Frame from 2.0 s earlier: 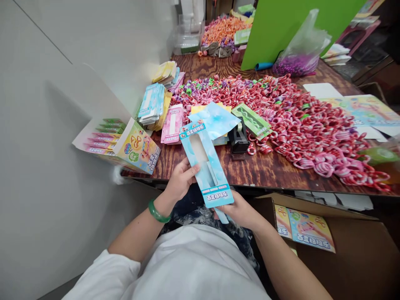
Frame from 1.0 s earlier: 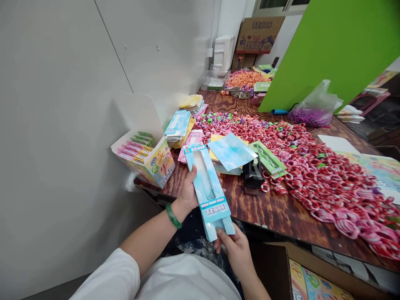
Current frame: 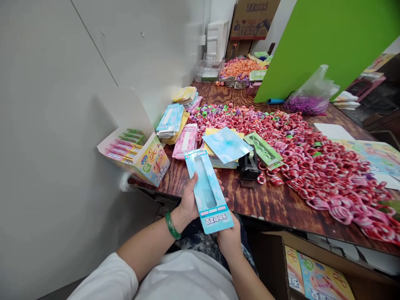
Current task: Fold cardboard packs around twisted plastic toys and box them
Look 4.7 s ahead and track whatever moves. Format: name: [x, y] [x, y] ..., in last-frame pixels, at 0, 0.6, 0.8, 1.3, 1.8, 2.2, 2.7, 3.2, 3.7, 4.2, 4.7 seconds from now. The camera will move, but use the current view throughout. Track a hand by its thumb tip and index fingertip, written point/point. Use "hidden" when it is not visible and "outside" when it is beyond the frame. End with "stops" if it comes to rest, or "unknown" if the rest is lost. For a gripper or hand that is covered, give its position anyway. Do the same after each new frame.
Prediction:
light blue windowed cardboard pack: [208, 191] [214, 191] [210, 186] [202, 182] [207, 168] [205, 174] [205, 174] [205, 174] [205, 174] [206, 182] [210, 180]
red and white twisted plastic toy: hidden hidden hidden [278, 176] [246, 183] [227, 185] [228, 187] [227, 189] [220, 203] [235, 202] [236, 211]
left hand: [197, 170]/[216, 172] [201, 170]/[218, 173] [206, 177]/[211, 177] [202, 176]/[193, 165] [224, 189]/[225, 183] [224, 191]/[221, 190] [207, 186]/[200, 194] [209, 182]/[202, 186] [213, 187]/[214, 186] [203, 180]/[196, 177] [199, 180]/[203, 180]
right hand: [212, 215]/[212, 219] [213, 213]/[213, 218] [217, 210]/[217, 212] [278, 182]/[274, 174] [252, 184]/[247, 187] [237, 183]/[233, 185] [252, 184]/[252, 186] [252, 189]/[252, 199] [224, 206]/[216, 199] [241, 218]/[240, 205] [254, 233]/[241, 219]

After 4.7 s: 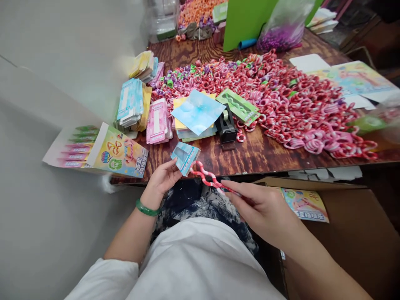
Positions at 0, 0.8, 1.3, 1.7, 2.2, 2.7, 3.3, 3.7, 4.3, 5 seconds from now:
light blue windowed cardboard pack: [185, 157] [173, 154] [181, 156] [182, 165] [178, 155] [186, 145] [180, 141] [178, 143] [170, 150] [178, 153]
red and white twisted plastic toy: [209, 179] [199, 167] [184, 152] [185, 157] [190, 154] [196, 145] [192, 142] hidden hidden hidden
left hand: [178, 160]/[181, 158] [171, 155]/[171, 153] [181, 157]/[180, 152] [182, 161]/[183, 159] [179, 163]/[184, 150] [185, 152]/[182, 141] [185, 146]/[185, 148] [183, 146]/[189, 137] [187, 157]/[196, 151] [184, 153]/[191, 157]
right hand: [228, 194]/[216, 185] [222, 184]/[220, 180] [205, 178]/[208, 184] [201, 179]/[203, 158] [201, 159]/[199, 147] [209, 155]/[207, 143] [205, 145]/[203, 148] [206, 144]/[197, 140] [199, 152]/[195, 152] [204, 155]/[201, 156]

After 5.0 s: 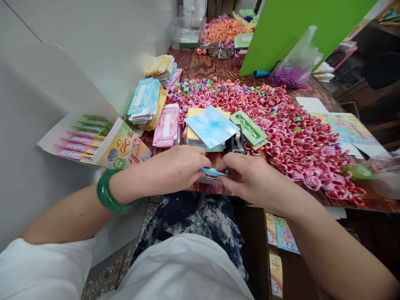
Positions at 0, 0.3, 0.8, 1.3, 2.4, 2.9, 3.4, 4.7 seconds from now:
light blue windowed cardboard pack: [211, 176] [211, 172] [209, 173] [209, 172] [202, 165] [202, 165] [198, 163] [187, 173]
left hand: [202, 170]/[206, 174] [204, 166]/[211, 166] [203, 164]/[210, 165] [203, 165]/[213, 160] [194, 169]/[196, 156] [194, 168]/[195, 155] [188, 172]/[197, 167] [138, 151]/[176, 150]
right hand: [223, 176]/[220, 177] [224, 168]/[221, 174] [223, 171]/[219, 173] [222, 171]/[217, 170] [243, 146]/[246, 150] [240, 155]/[242, 163] [246, 165]/[246, 170] [219, 174]/[218, 166]

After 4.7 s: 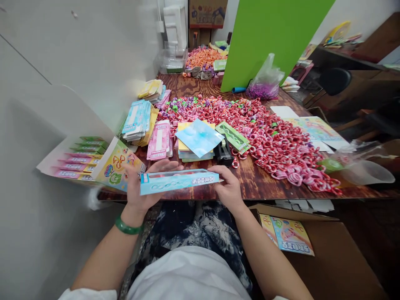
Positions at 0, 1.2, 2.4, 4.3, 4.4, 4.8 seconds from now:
light blue windowed cardboard pack: [179, 180] [188, 175] [194, 171] hidden [187, 175] [184, 172]
red and white twisted plastic toy: [173, 174] [186, 181] hidden hidden hidden hidden
left hand: [134, 163]/[168, 160] [189, 178]/[187, 168] [190, 179]/[190, 168] unknown
right hand: [208, 178]/[207, 172] [227, 153]/[230, 156] [226, 167]/[225, 172] [231, 153]/[234, 157] [231, 157]/[233, 161] [227, 160]/[229, 167]

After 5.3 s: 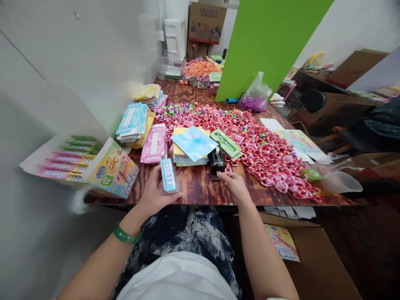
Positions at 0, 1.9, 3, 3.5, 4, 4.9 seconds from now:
light blue windowed cardboard pack: [168, 177] [52, 92] hidden [92, 153] stops
light blue windowed cardboard pack: [132, 119] [132, 119] [132, 119] [132, 119] [130, 118] [144, 133]
left hand: [182, 192]/[169, 166] [108, 175]/[99, 156] [103, 171]/[96, 160] [103, 171]/[94, 157] [116, 183]/[123, 178] [135, 166]/[123, 151]
right hand: [217, 172]/[221, 178] [16, 71]/[39, 74] unknown

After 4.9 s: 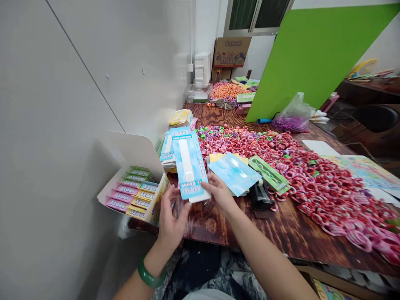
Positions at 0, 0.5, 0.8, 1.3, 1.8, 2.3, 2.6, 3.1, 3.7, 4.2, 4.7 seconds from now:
light blue windowed cardboard pack: [189, 164] [222, 207] [224, 207] [242, 254] [228, 252] [221, 230] [225, 231] [226, 232] [241, 232] [244, 234] [241, 234]
left hand: [185, 202]/[175, 185] [221, 213]/[216, 206] [218, 213]/[204, 198] [250, 246]/[248, 246] [240, 244]/[234, 235] [218, 232]/[226, 211] [224, 233]/[231, 219] [231, 237]/[229, 217] [212, 220]/[205, 222] [218, 226]/[214, 226] [218, 226]/[213, 236]
right hand: [199, 180]/[203, 180] [247, 241]/[247, 232] [266, 249]/[260, 241] [284, 229]/[277, 225] [247, 237]/[251, 241] [253, 243]/[244, 235] [254, 248]/[243, 241] [258, 246]/[247, 240] [272, 235]/[260, 230] [274, 238]/[262, 234] [267, 240]/[257, 238]

